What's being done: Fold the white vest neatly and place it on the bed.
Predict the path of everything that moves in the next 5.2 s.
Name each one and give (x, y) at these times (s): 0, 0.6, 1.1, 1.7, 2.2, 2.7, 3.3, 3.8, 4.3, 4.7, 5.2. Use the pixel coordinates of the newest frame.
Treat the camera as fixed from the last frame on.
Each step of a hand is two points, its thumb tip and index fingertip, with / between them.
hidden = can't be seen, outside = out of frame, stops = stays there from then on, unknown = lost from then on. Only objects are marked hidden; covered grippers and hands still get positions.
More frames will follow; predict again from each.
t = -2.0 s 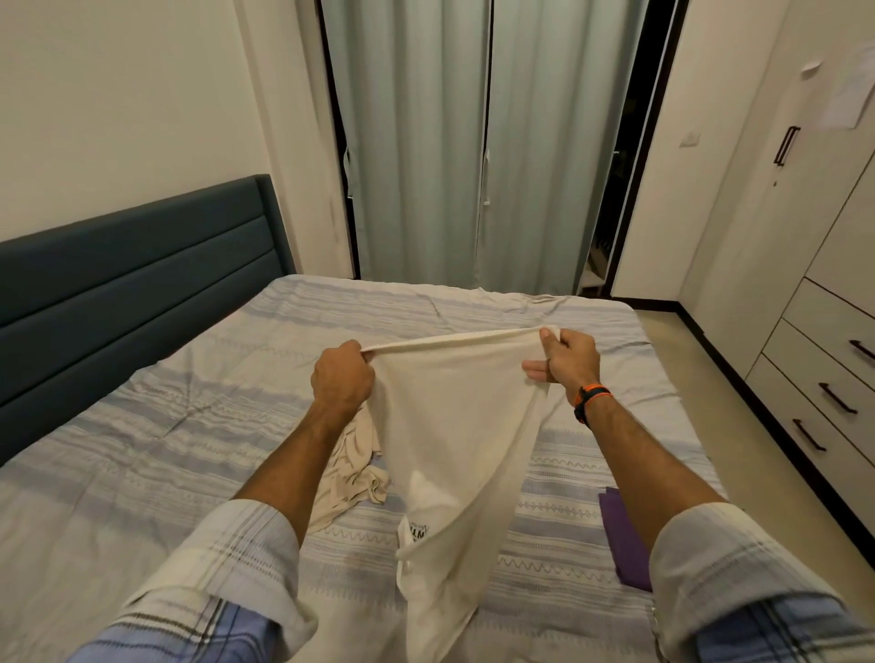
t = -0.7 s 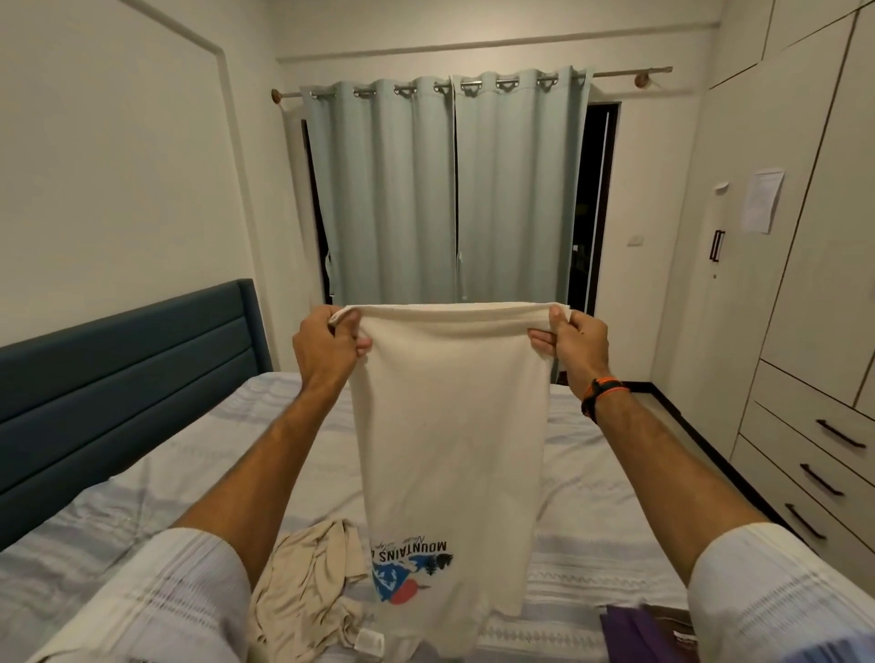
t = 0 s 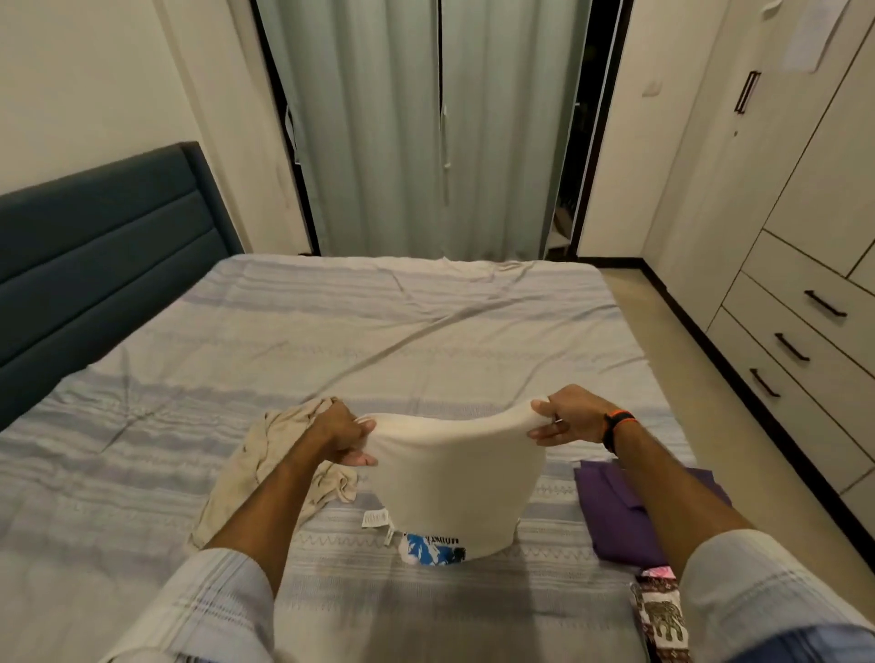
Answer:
white printed vest: (451, 485) (447, 353) (464, 236) (444, 476) (464, 613) outside (479, 649) (473, 595) (472, 590) (473, 586) (480, 649)
left hand: (374, 427)/(357, 436) (379, 247)/(373, 252) (364, 148)/(367, 144) (356, 486)/(359, 494) outside outside outside (420, 620)/(396, 603) outside outside outside
right hand: (534, 408)/(536, 418) (527, 231)/(518, 241) (583, 129)/(567, 132) (553, 493)/(546, 504) outside outside outside (547, 625)/(568, 613) outside outside outside

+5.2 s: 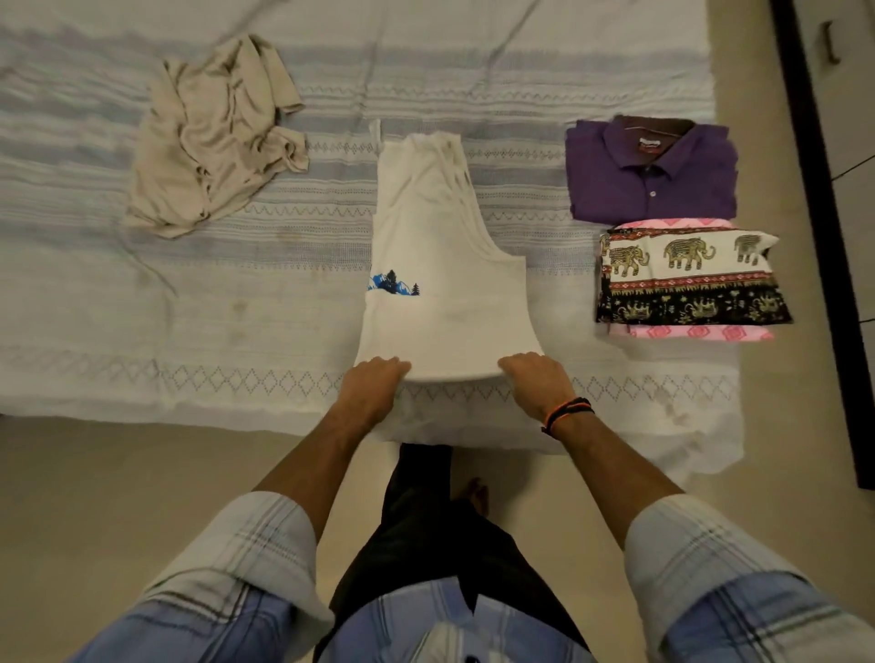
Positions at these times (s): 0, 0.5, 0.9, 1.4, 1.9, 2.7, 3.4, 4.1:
white printed vest: (443, 280) (447, 335) (441, 295) (438, 264) (441, 273) (443, 341) (436, 282) (441, 297)
left hand: (383, 382)/(405, 361) (383, 435)/(402, 412) (370, 335)/(379, 322) (379, 279)/(384, 252) (390, 337)/(401, 303) (396, 401)/(400, 384) (364, 275)/(359, 249) (410, 297)/(374, 302)
right hand: (525, 375)/(507, 367) (536, 424)/(520, 416) (533, 333)/(514, 321) (492, 275)/(488, 254) (497, 328)/(477, 299) (508, 391)/(499, 379) (498, 254)/(490, 237) (472, 288)/(513, 285)

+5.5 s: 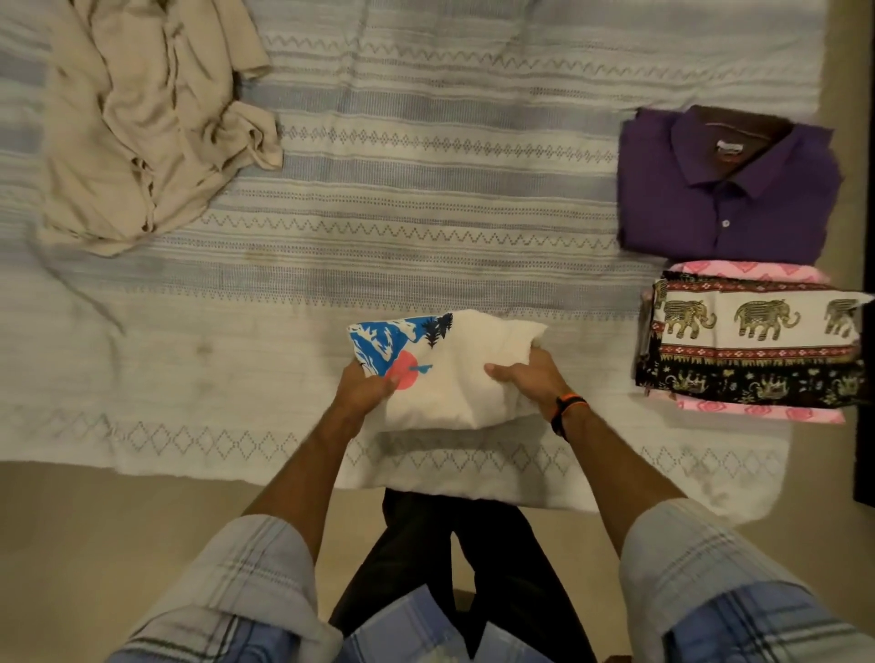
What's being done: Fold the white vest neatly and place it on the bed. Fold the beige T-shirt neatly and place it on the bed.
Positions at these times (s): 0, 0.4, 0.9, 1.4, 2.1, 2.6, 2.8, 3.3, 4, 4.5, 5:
white printed vest: (448, 369) (501, 343) (640, 264) (730, 203) (741, 187) (754, 179) stops
left hand: (407, 372)/(389, 358) (461, 349)/(442, 326) (628, 271)/(596, 248) (738, 180)/(699, 167) (747, 186)/(703, 170) (761, 241)/(694, 205) (690, 278)/(636, 244) (321, 426)/(299, 391) (35, 335)/(31, 315) (57, 254)/(43, 251) (99, 253)/(98, 245)
right hand: (486, 372)/(493, 353) (563, 361)/(574, 342) (750, 272)/(751, 257) (866, 178)/(867, 166) (841, 202)/(867, 181) (846, 244)/(863, 206) (783, 282)/(802, 238) (453, 389)/(473, 337) (148, 270)/(158, 239) (113, 231)/(129, 216) (112, 237)/(128, 228)

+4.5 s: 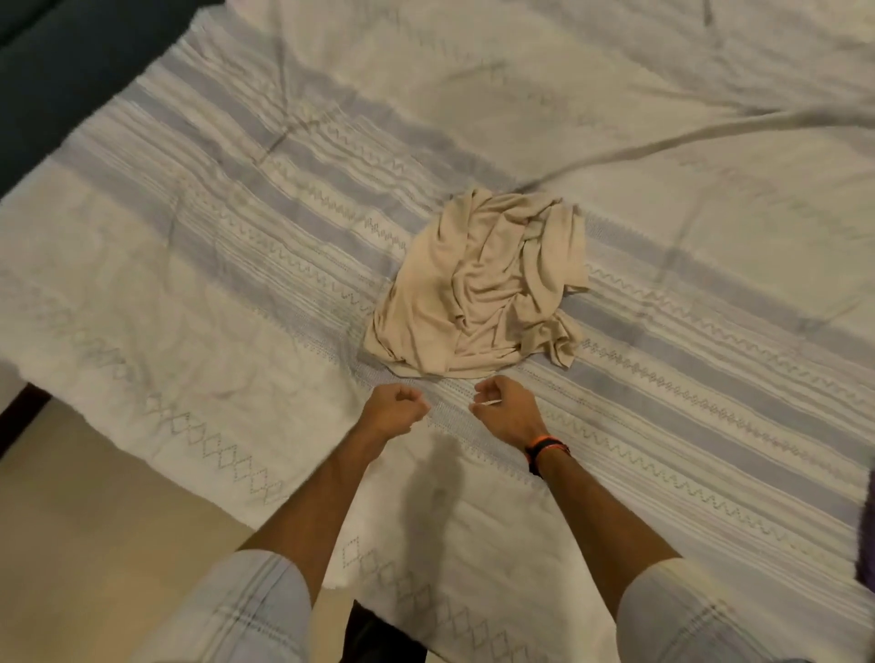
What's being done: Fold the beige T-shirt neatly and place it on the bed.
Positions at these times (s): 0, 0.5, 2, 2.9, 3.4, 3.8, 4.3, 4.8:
beige T-shirt: (484, 284) (484, 284) (540, 343) (538, 467) (661, 429) (779, 456) (729, 428) (700, 405)
left hand: (426, 406)/(423, 403) (418, 391)/(416, 381) (734, 324)/(766, 392) outside unknown
right hand: (472, 404)/(479, 390) (427, 377)/(432, 368) (649, 514)/(676, 479) unknown

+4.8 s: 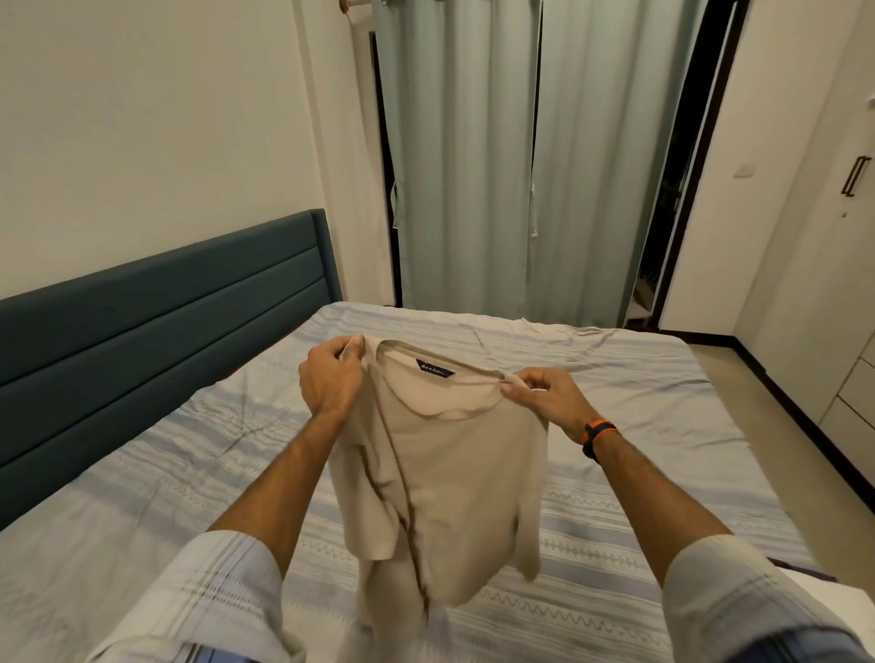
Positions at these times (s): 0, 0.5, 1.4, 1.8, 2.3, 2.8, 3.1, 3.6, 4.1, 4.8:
beige T-shirt: (440, 485) (444, 447) (468, 419) (467, 427) (471, 448) (475, 489) (471, 509) (475, 523) (478, 527) (474, 530)
left hand: (354, 335)/(356, 339) (370, 322)/(371, 325) (388, 285)/(387, 300) (381, 279)/(378, 295) (386, 298)/(381, 323) (402, 356)/(394, 376) (431, 366)/(427, 390) (462, 379)/(465, 407) (461, 427)/(476, 405) (471, 417)/(457, 390)
right hand: (503, 387)/(505, 390) (520, 300)/(553, 328) (553, 291)/(560, 305) (551, 287)/(561, 303) (552, 300)/(569, 322) (530, 356)/(572, 365) (488, 363)/(526, 379) (475, 387)/(484, 402) (477, 403)/(487, 411) (469, 390)/(461, 400)

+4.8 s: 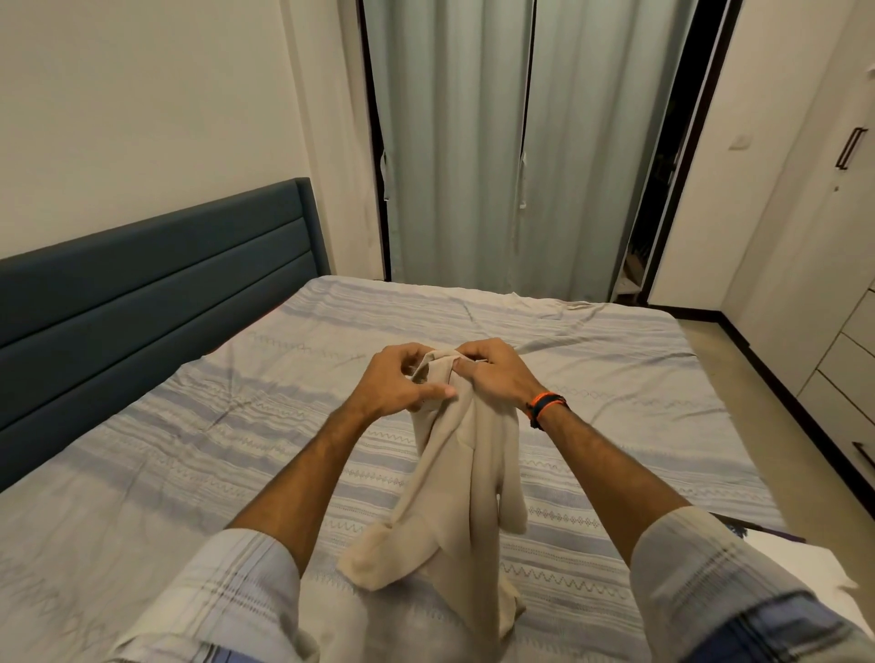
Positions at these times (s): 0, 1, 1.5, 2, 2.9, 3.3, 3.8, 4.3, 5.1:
beige T-shirt: (458, 499) (433, 480) (410, 463) (388, 475) (434, 404) (439, 409) (469, 394) (471, 406) (464, 427)
left hand: (456, 387)/(442, 361) (445, 343)/(435, 348) (438, 313)/(430, 307) (428, 301)/(417, 294) (380, 264)/(370, 268) (409, 265)/(392, 269) (400, 245)/(396, 246) (421, 258)/(415, 267) (424, 258)/(419, 262)
right hand: (454, 360)/(446, 371) (459, 399)/(458, 383) (468, 384)/(450, 385) (435, 409)/(449, 411) (522, 324)/(520, 326) (553, 344)/(553, 350) (566, 304)/(555, 305) (579, 324)/(570, 324) (576, 334)/(563, 332)

